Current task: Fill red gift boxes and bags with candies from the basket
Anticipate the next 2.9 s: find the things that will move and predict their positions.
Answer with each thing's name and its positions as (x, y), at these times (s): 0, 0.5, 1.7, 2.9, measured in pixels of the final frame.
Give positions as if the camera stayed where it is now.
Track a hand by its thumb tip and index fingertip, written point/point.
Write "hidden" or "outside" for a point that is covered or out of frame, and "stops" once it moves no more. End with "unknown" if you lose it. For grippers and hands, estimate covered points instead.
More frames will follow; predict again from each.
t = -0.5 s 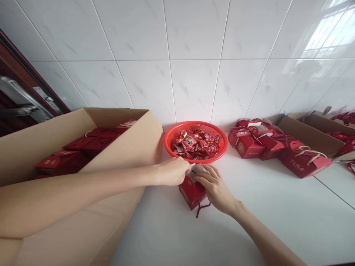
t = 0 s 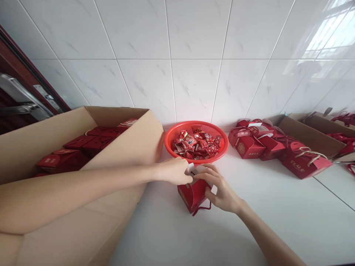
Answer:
small red gift box with red cord handles: (192, 191) (195, 187) (199, 192) (204, 140)
left hand: (188, 181)/(181, 179) (185, 201)/(194, 173) (190, 199)/(181, 198) (193, 124)/(197, 133)
right hand: (211, 189)/(193, 180) (214, 186)/(212, 187) (208, 181)/(203, 177) (225, 146)/(227, 123)

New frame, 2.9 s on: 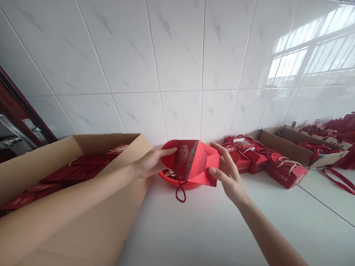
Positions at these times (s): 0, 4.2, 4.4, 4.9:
small red gift box with red cord handles: (191, 162) (180, 214) (179, 216) (178, 211)
left hand: (180, 148)/(185, 155) (176, 219)/(181, 209) (171, 207)/(173, 214) (168, 199)/(178, 194)
right hand: (209, 166)/(210, 144) (186, 201)/(181, 194) (185, 198)/(185, 203) (187, 187)/(189, 189)

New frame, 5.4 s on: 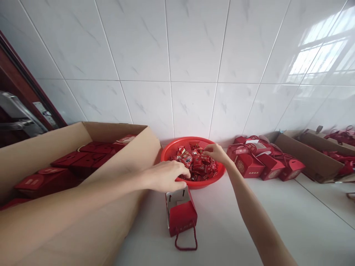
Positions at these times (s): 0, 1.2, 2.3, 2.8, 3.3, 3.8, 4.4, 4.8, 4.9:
bunch of red and white patterned candy packets: (185, 157) (189, 163) (185, 161) (191, 158) (188, 155) (187, 155) (189, 157) stops
left hand: (184, 183)/(189, 181) (194, 165)/(188, 168) (188, 162)/(191, 150) (194, 155)/(194, 160) (191, 152)/(188, 159) (190, 152)/(189, 159) (192, 153)/(191, 160) (193, 156)/(191, 161) (192, 156)/(190, 162)
right hand: (204, 153)/(204, 155) (206, 159)/(203, 156) (203, 160)/(199, 160) (192, 157)/(198, 157) (202, 167)/(200, 165) (197, 176)/(189, 172) (213, 161)/(205, 163) (207, 176)/(197, 180) (203, 176)/(193, 177)

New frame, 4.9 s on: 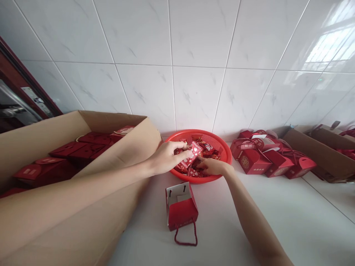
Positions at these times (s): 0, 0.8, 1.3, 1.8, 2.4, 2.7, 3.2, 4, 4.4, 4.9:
bunch of red and white patterned candy packets: (191, 154) (191, 154) (189, 155) (189, 156) (188, 157) (189, 156) (190, 157) (189, 157) (187, 154) (185, 151)
left hand: (195, 152)/(192, 157) (195, 152)/(186, 161) (194, 153)/(190, 161) (194, 151)/(193, 160) (195, 153)/(192, 162) (195, 153)/(190, 163) (195, 154)/(192, 162) (194, 155)/(187, 163) (193, 147)/(189, 152) (190, 144)/(188, 131)
right hand: (205, 171)/(195, 171) (214, 151)/(208, 147) (208, 151)/(206, 148) (208, 150)/(205, 147) (213, 149)/(207, 146) (210, 157)/(202, 155) (208, 169)/(199, 160) (204, 163)/(202, 159) (196, 158)/(197, 152) (195, 163)/(195, 152)

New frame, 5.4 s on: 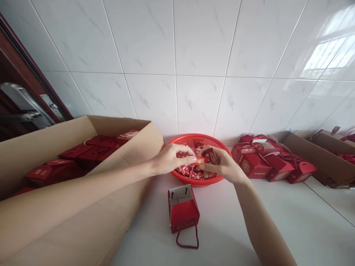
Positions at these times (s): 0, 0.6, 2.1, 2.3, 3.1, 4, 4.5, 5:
bunch of red and white patterned candy packets: (186, 156) (185, 156) (186, 152) (185, 153) (187, 155) (185, 153) (188, 159) (182, 188)
red candy packet with gold print: (201, 161) (198, 153) hidden hidden hidden hidden hidden hidden
dark red candy packet: (211, 156) (216, 153) (196, 162) (185, 182) hidden hidden hidden hidden
left hand: (199, 158)/(196, 163) (197, 148)/(192, 155) (191, 156)/(191, 143) (189, 152)/(188, 142) (192, 158)/(192, 143) (186, 153)/(191, 149) (194, 175)/(195, 158) (171, 185)/(171, 189)
right hand: (198, 166)/(199, 158) (202, 153)/(206, 156) (192, 166)/(188, 170) (180, 189)/(175, 188) (197, 155)/(203, 160) (189, 166)/(193, 171) (193, 163)/(196, 163) (188, 187)/(185, 186)

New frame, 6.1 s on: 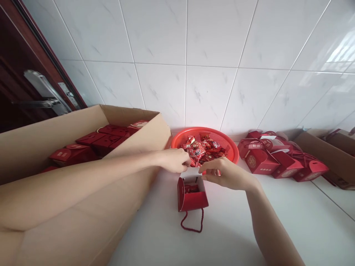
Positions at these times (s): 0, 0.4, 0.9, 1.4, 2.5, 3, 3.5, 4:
small red gift box with red cord handles: (192, 192) (193, 195) (193, 201) (192, 203) (191, 209) (191, 209) (191, 211) (203, 212)
left hand: (183, 169)/(180, 169) (183, 175)/(185, 178) (194, 200)/(180, 196) (194, 203)/(185, 191) (191, 195)/(183, 192) (194, 199)/(179, 191) (193, 199)/(179, 190) (213, 183)/(202, 187)
right hand: (203, 177)/(199, 177) (207, 200)/(207, 198) (206, 193)/(204, 176) (203, 191)/(202, 185) (198, 201)/(196, 196) (205, 210)/(212, 211) (214, 216)/(217, 219) (231, 204)/(218, 190)

